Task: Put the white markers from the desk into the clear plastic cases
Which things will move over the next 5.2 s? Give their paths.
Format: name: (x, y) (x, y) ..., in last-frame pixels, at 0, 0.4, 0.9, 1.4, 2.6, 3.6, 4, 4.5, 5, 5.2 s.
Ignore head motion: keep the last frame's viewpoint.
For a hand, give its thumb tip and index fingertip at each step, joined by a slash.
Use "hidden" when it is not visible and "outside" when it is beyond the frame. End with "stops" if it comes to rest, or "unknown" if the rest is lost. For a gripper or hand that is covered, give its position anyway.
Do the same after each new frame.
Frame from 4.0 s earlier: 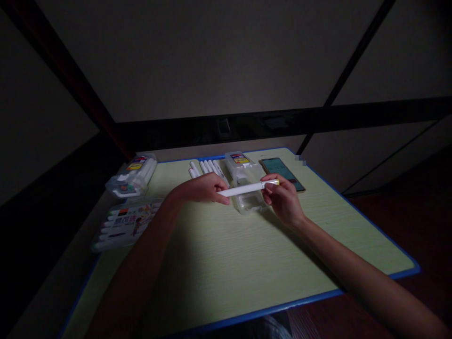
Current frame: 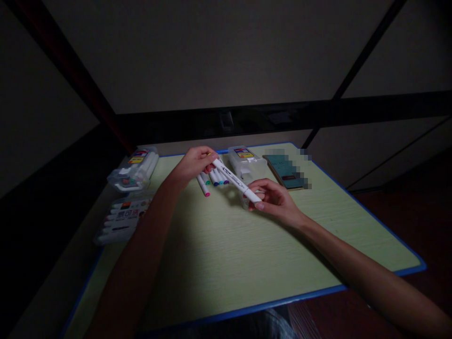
white marker with yellow ends: (236, 182) (235, 189) (240, 193) (243, 203) (251, 199) (252, 183) (251, 179) (249, 179) stops
left hand: (216, 157)/(218, 160) (222, 160)/(220, 158) (228, 167)/(226, 168) (232, 174)/(233, 178) (237, 203)/(242, 205) (238, 209)/(246, 207) stops
right hand: (255, 208)/(250, 189) (249, 222)/(240, 202) (252, 226)/(237, 206) (253, 245)/(238, 222) (254, 231)/(242, 216) (258, 202)/(247, 194) (256, 193)/(247, 187) (255, 192)/(246, 185) stops

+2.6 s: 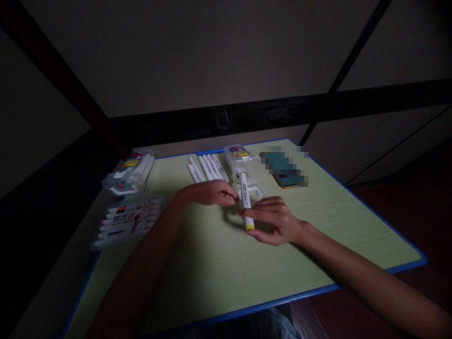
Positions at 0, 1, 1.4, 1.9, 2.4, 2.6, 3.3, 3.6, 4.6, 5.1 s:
white marker with yellow ends: (246, 199) (247, 183) (246, 179) (244, 178) (244, 177) (243, 176) (240, 172) stops
right hand: (249, 232)/(237, 217) (253, 201)/(243, 194) (251, 193)/(242, 187) (251, 191)/(241, 184) (253, 188)/(243, 182) (252, 188)/(243, 182) (245, 187)/(239, 177) (244, 182)/(241, 176) (246, 180)/(240, 175) (246, 181)/(239, 172)

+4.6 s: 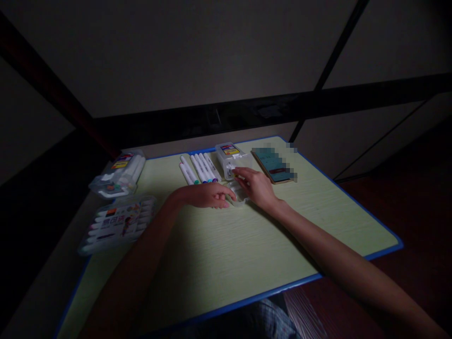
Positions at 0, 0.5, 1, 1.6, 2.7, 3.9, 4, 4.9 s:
white marker with pink ends: (188, 178) (188, 178) (188, 178) (188, 178) (188, 178) (191, 185) (192, 187) (191, 183)
left hand: (228, 207)/(235, 203) (228, 207)/(236, 204) (228, 207)/(236, 204) (229, 207)/(236, 203) (227, 207)/(232, 206) (191, 180)/(193, 184) (189, 183)/(197, 187) (191, 186)/(196, 188)
right hand: (237, 178)/(231, 173) (237, 179)/(231, 170) (238, 178)/(234, 170) (240, 179)/(234, 170) (243, 196)/(240, 203) (234, 223)/(238, 227) stops

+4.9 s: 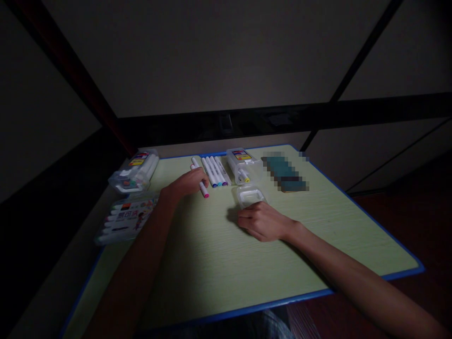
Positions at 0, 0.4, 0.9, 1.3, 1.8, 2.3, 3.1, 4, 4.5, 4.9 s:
white marker with pink ends: (201, 184) (204, 185) (210, 185) (223, 184) (226, 193) (236, 198) (234, 208) (234, 206) (234, 201) (236, 200)
left hand: (201, 186)/(206, 189) (206, 188)/(210, 189) (209, 188)/(217, 189) (223, 187)/(228, 185) (234, 189)/(232, 181) (241, 188)/(241, 177) (232, 191)/(236, 189) (232, 188)/(236, 185) (230, 184)/(233, 179) (230, 184)/(236, 178)
right hand: (242, 226)/(245, 231) (242, 226)/(244, 230) (242, 226)/(244, 231) (241, 226)/(244, 230) (241, 226)/(244, 230) (243, 211)/(237, 216) (236, 216)/(224, 213) (236, 213)/(225, 212) (236, 213)/(226, 213) (236, 214)/(231, 215)

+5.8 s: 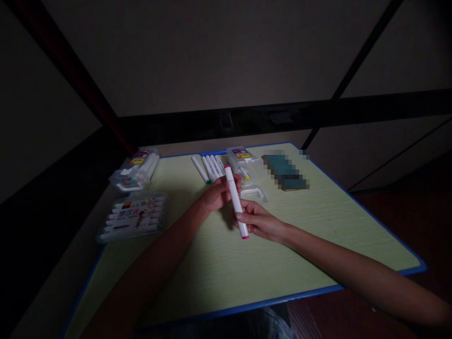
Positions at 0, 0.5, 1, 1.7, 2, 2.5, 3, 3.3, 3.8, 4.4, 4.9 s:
white marker with pink ends: (236, 202) (237, 202) (238, 200) (237, 199) (238, 199) (239, 198) (238, 198) (232, 198) (230, 201) (232, 203) (227, 200)
left hand: (230, 184)/(239, 180) (232, 186)/(239, 179) (230, 184)/(236, 177) (230, 184)/(237, 171) (234, 185)/(244, 179) (234, 190)/(246, 194) (233, 190)/(245, 192) (229, 187)/(239, 193) (230, 191)/(239, 200) (235, 195)/(247, 207) (233, 190)/(244, 195)
right hand: (237, 217)/(236, 215) (237, 217)/(235, 214) (240, 213)/(231, 213) (242, 213)/(232, 214) (242, 211)/(232, 212) (243, 211)/(232, 213) (241, 212)/(231, 215) (242, 211)/(234, 217) (247, 202)/(245, 198) (259, 193)/(249, 187) (258, 189)/(255, 194)

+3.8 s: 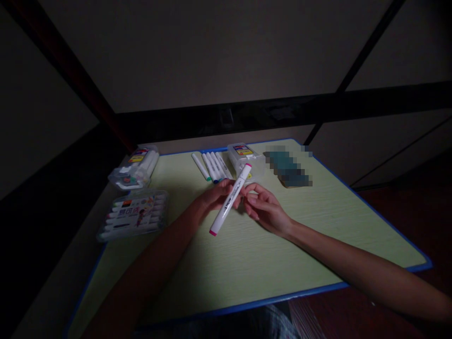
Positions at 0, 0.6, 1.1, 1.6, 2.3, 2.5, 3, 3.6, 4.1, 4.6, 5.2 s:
white marker with pink ends: (231, 199) (233, 200) (228, 198) (224, 186) (227, 174) (230, 172) (232, 176) (233, 181) (239, 189) (241, 195) (250, 198)
left hand: (231, 188)/(241, 197) (236, 192)/(248, 205) (234, 187)/(246, 193) (228, 170)/(236, 180) (223, 171)/(233, 174) (218, 166)/(235, 172) (227, 167)/(235, 177) (230, 172)/(234, 181) (235, 185)/(240, 190) (236, 191)/(247, 196) (240, 189)/(244, 196)
right hand: (249, 199)/(247, 195) (262, 190)/(251, 184) (260, 186)/(257, 191) (257, 187)/(255, 190) (254, 191)/(253, 191) (251, 195)/(251, 192) (247, 204)/(247, 196) (242, 220)/(244, 198) (244, 238)/(239, 199) (244, 241)/(238, 206) (249, 243)/(246, 207)

